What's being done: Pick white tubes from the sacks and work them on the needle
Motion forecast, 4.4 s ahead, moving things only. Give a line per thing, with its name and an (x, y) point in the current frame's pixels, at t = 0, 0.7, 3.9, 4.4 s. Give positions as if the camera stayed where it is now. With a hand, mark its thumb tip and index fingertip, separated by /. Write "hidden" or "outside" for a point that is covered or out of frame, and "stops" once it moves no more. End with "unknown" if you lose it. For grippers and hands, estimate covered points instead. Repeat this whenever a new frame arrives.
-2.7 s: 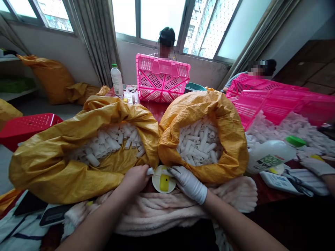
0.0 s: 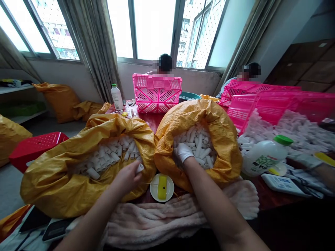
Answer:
white plastic tube: (140, 168) (148, 182) hidden hidden
left hand: (139, 172)/(142, 167) (150, 184)/(146, 184) (142, 181)/(144, 178) (148, 184)/(146, 186)

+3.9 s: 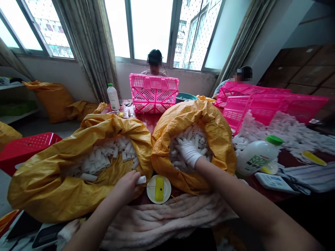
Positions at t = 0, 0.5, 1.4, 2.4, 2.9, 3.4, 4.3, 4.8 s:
white plastic tube: (141, 180) (144, 184) (144, 183) (167, 210) hidden hidden hidden hidden
white plastic tube: hidden (161, 176) (157, 197) (173, 205) hidden hidden hidden hidden
white plastic tube: hidden hidden hidden hidden hidden (138, 176) (142, 185) (141, 184)
white plastic tube: hidden hidden hidden hidden hidden hidden (161, 185) (156, 198)
left hand: (139, 182)/(141, 180) (145, 186)/(142, 188) (145, 185)/(142, 187) (175, 223)/(171, 225) (125, 158)/(124, 158) (138, 180)/(138, 178) (143, 186)/(141, 187) (144, 186)/(140, 187)
right hand: (175, 150)/(173, 147) (166, 180)/(160, 176) (162, 205)/(155, 205) (170, 198)/(170, 206) unknown

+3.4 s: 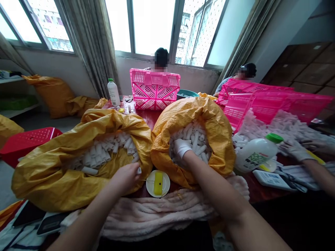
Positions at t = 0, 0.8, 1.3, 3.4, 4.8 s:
white plastic tube: (138, 170) (141, 179) (141, 179) hidden hidden
white plastic tube: hidden (160, 179) (155, 192) hidden hidden
white plastic tube: hidden hidden hidden (134, 173) (140, 181)
left hand: (138, 174)/(138, 172) (142, 180)/(140, 181) (143, 180)/(140, 181) (130, 178)/(135, 170) (144, 182)/(138, 188)
right hand: (175, 147)/(175, 145) (167, 183)/(160, 179) (162, 198)/(155, 196) (174, 158)/(172, 159) (173, 193)/(169, 184)

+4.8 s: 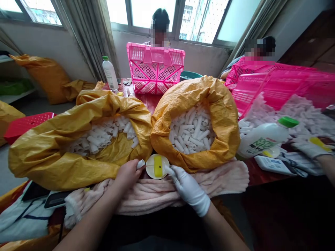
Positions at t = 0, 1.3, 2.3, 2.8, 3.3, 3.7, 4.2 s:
white plastic tube: (140, 164) (138, 163) (142, 166) (142, 166) (142, 165) (141, 165) (153, 171)
white plastic tube: (170, 171) (170, 164) (160, 153) (160, 157) (161, 160) (164, 159) (160, 167)
left hand: (144, 165)/(139, 170) (144, 163)/(138, 169) (141, 167)/(140, 170) (141, 167)/(140, 170) (141, 167)/(139, 170) (141, 167)/(140, 167) (153, 173)/(151, 173)
right hand: (173, 175)/(169, 167) (172, 169)/(170, 163) (166, 156)/(160, 151) (165, 159)/(160, 154) (166, 162)/(163, 158) (169, 161)/(167, 155) (165, 169)/(160, 162)

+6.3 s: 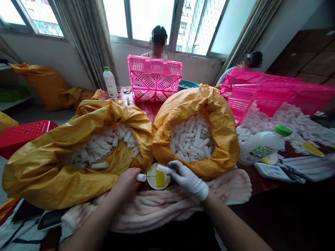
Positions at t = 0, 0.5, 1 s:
right hand: (171, 168)/(169, 164) (168, 170)/(162, 167) (168, 173)/(163, 169)

